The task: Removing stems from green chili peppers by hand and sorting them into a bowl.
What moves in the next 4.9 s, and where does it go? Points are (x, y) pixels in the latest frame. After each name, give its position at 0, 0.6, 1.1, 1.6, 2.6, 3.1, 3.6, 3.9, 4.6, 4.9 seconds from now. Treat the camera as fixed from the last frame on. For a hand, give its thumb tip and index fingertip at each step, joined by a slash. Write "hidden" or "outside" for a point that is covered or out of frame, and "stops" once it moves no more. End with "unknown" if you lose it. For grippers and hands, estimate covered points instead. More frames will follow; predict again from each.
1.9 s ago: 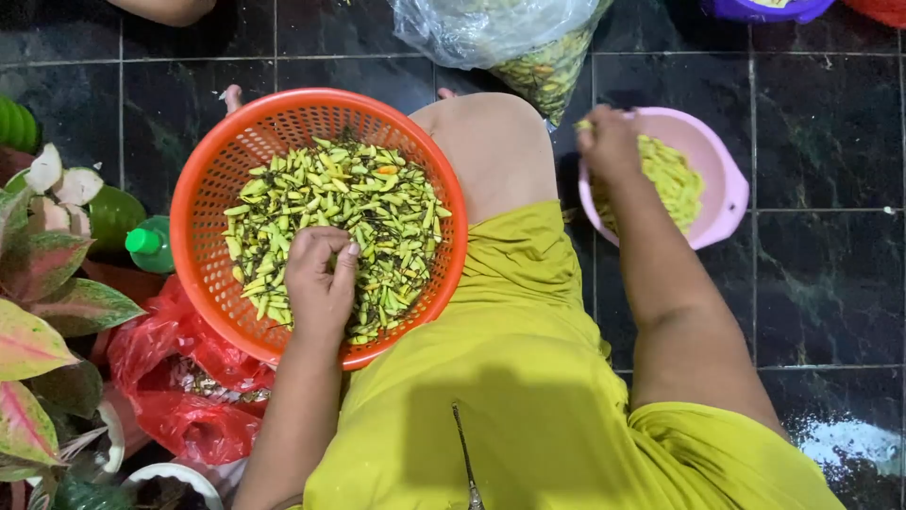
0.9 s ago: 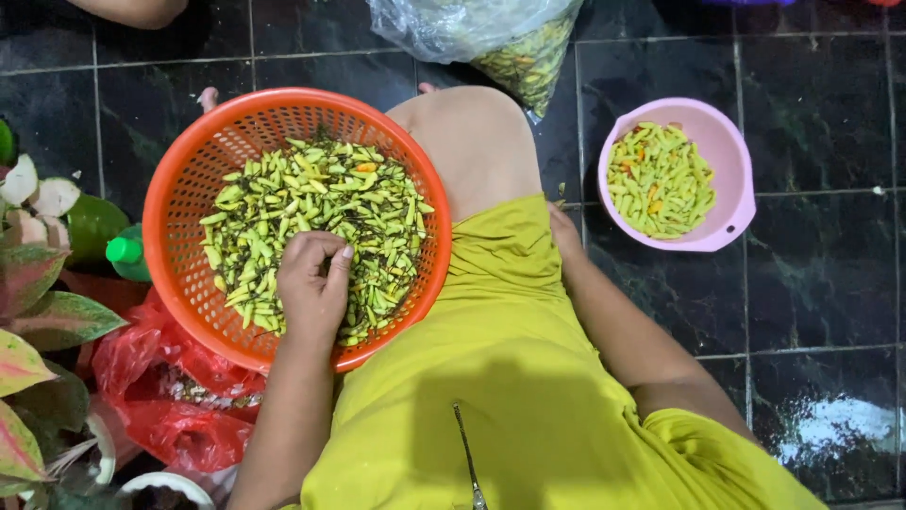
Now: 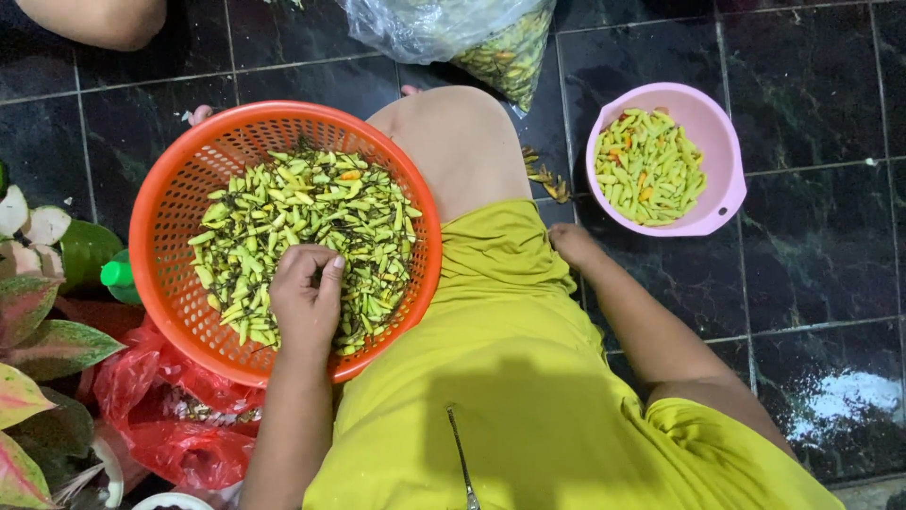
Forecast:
slender pale green chili: hidden hidden hidden hidden hidden (388, 288) (393, 284) (430, 232) hidden hidden
left hand: (336, 255)/(338, 265) (335, 255)/(338, 265) (339, 256)/(343, 266) (341, 254)/(343, 264) (322, 269)/(316, 258) (372, 288)/(371, 280) (371, 285)/(372, 286) (340, 272)/(350, 271) (328, 277)/(333, 263) (314, 282)/(312, 271)
right hand: (546, 230)/(544, 235) (530, 170)/(536, 171) (521, 172)/(521, 176) (506, 151)/(501, 150) (531, 178)/(526, 165) (381, 294)/(383, 285) (395, 293)/(399, 285) (437, 228)/(438, 235) (400, 219)/(387, 202) (349, 221)/(327, 193)

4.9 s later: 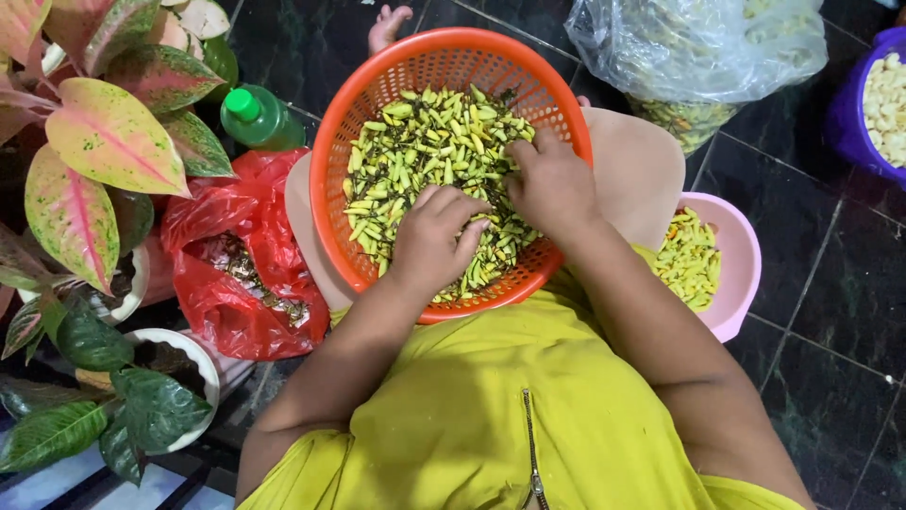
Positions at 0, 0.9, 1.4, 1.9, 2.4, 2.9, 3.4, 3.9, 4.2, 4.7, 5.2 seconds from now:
plump green chili: hidden (504, 224) (499, 229) (499, 228) (496, 222) (512, 214) (599, 205) hidden hidden hidden hidden
left hand: (485, 219)/(488, 209) (493, 221)/(495, 215) (490, 223)/(497, 223) (490, 220)/(494, 218) (485, 213)/(489, 209) (495, 220)/(496, 215) (482, 214)/(493, 209) (495, 229)/(489, 220) (494, 220)/(498, 209) (490, 217)/(502, 197) (495, 220)/(499, 211)
right hand: (509, 182)/(509, 148) (513, 225)/(511, 210) (509, 225)/(506, 217) (513, 215)/(509, 209) (505, 219)/(507, 214) (523, 214)/(534, 214) (615, 199)/(607, 198) (661, 241)/(663, 230) (533, 187)/(533, 165) (529, 180)/(536, 163) (501, 236)/(509, 222)

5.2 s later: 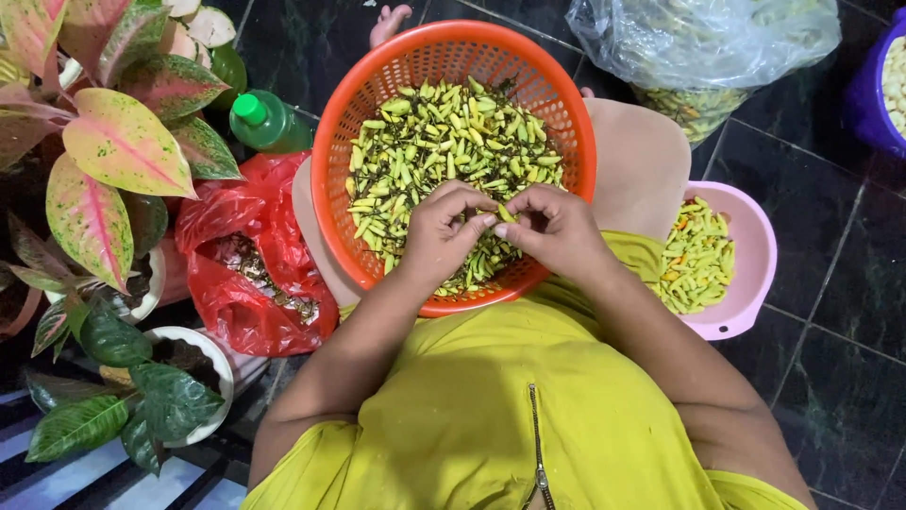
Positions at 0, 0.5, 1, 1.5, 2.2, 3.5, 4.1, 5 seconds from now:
yellow-orange chili: (505, 214) (495, 216) (483, 206) (499, 203) (497, 207) hidden hidden (524, 231)
thin green chili: hidden (517, 187) (523, 180) hidden hidden hidden hidden (511, 206)
left hand: (492, 213)/(495, 204) (481, 202)/(484, 188) (485, 210)/(483, 199) (487, 209)/(481, 186) (494, 215)/(493, 214) (423, 175)/(437, 170) (452, 194)/(455, 187) (501, 221)/(498, 216)
right hand: (499, 229)/(507, 215) (508, 207)/(511, 204) (515, 201)/(514, 191) (504, 219)/(504, 201) (503, 210)/(503, 201) (514, 197)/(509, 182) (514, 193)/(514, 182) (519, 196)/(520, 198)

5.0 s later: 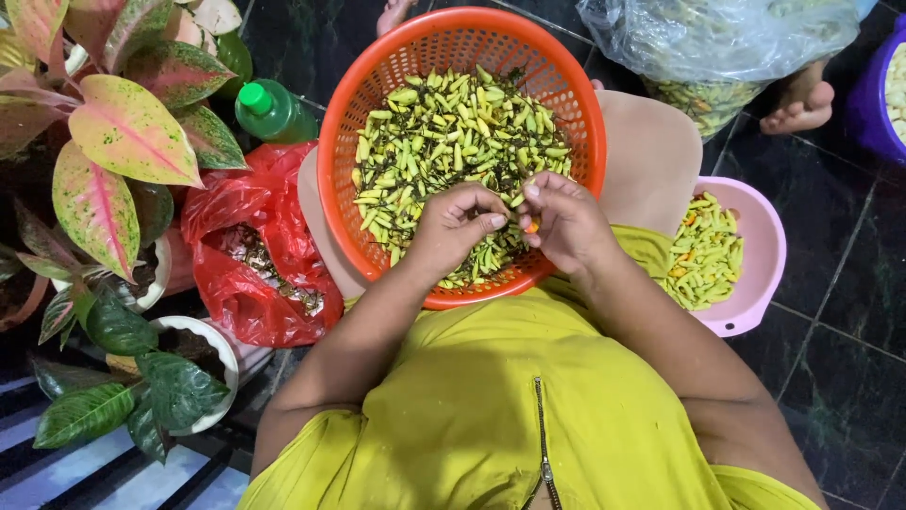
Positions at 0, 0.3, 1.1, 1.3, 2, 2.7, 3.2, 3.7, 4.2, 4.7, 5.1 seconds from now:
yellow-orange chili: (531, 225) (706, 213) hidden hidden hidden hidden hidden hidden hidden hidden hidden
thin green chili: (518, 200) (725, 195) hidden hidden hidden hidden hidden hidden hidden hidden hidden
short pale green chili: hidden hidden hidden hidden hidden hidden (495, 161) (485, 211) (484, 215) (482, 218) hidden
left hand: (507, 215)/(505, 210) (443, 178)/(452, 170) (438, 180)/(447, 175) (457, 189)/(465, 186) (494, 212)/(486, 215) (428, 185)/(432, 176) (455, 186)/(460, 177) (473, 193)/(476, 189) (469, 198)/(468, 202) stops
right hand: (526, 190)/(527, 192) (722, 211)/(718, 188) (506, 208)/(506, 195) (510, 204)/(512, 191) (511, 226)/(511, 217) (486, 139)/(491, 116) (502, 182)/(500, 164) (491, 222)/(491, 219) (486, 235)/(488, 236) (472, 222)/(487, 208) (485, 205)/(482, 199)

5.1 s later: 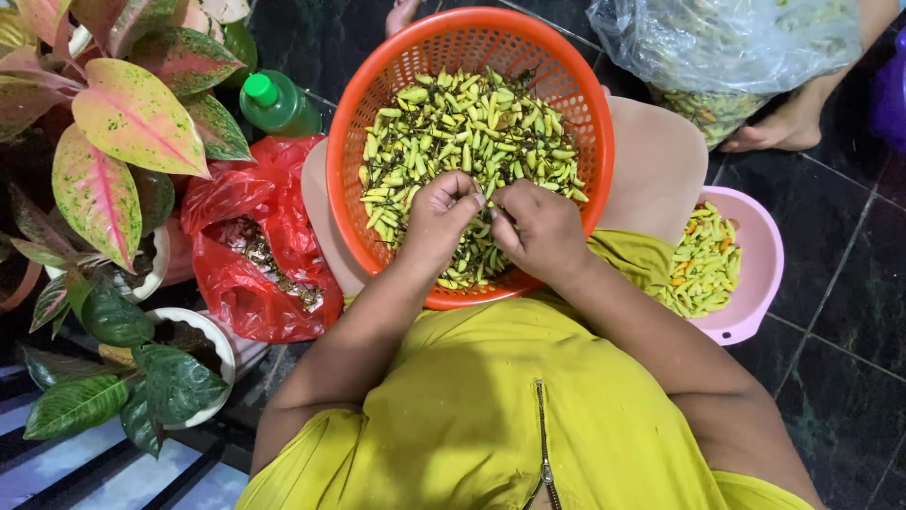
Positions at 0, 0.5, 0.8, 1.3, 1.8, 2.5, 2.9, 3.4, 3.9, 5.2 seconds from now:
left hand: (481, 195)/(476, 198) (454, 178)/(456, 191) (441, 179)/(451, 183) (509, 221)/(504, 206) (501, 206)/(505, 206) (435, 176)/(443, 178) (436, 173)/(440, 172) (499, 214)/(497, 204) (502, 219)/(505, 215) (400, 162)/(416, 170)
right hand: (496, 206)/(492, 200) (534, 186)/(523, 188) (511, 238)/(506, 224) (514, 232)/(514, 218) (520, 219)/(520, 206) (533, 205)/(527, 194) (496, 217)/(494, 207) (509, 203)/(504, 189) (515, 200)/(515, 201) (475, 205)/(473, 200)

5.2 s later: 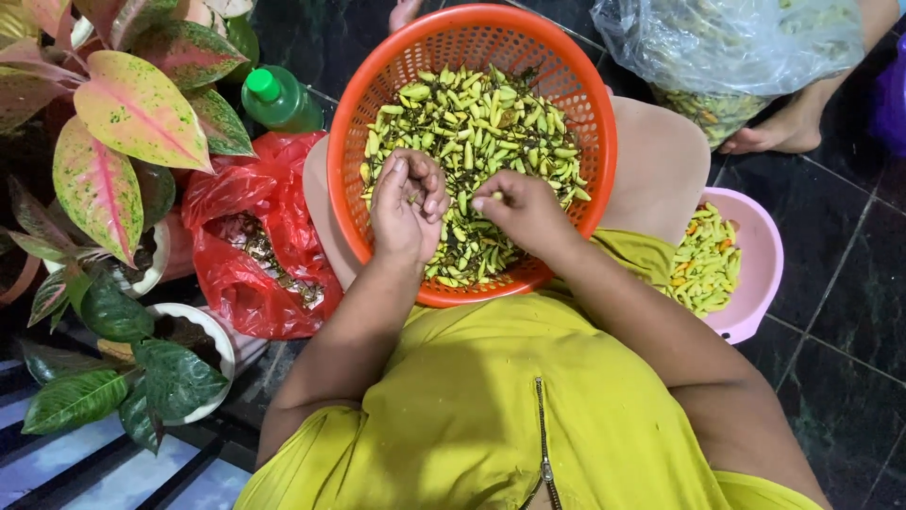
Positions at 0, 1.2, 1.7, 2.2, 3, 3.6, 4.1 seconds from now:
small light green chili: hidden (501, 223) (721, 240) hidden hidden hidden hidden
left hand: (402, 159)/(419, 167) (491, 196)/(489, 203) (446, 175)/(459, 173) (416, 168)/(427, 175) (435, 171)/(448, 175) (500, 203)/(495, 195) (490, 199)/(494, 199)
right hand: (477, 203)/(475, 198) (498, 231)/(505, 225) (728, 254)/(723, 246) (731, 207)/(728, 215) (504, 195)/(506, 185) (516, 199)/(524, 164) (515, 184)/(518, 191)

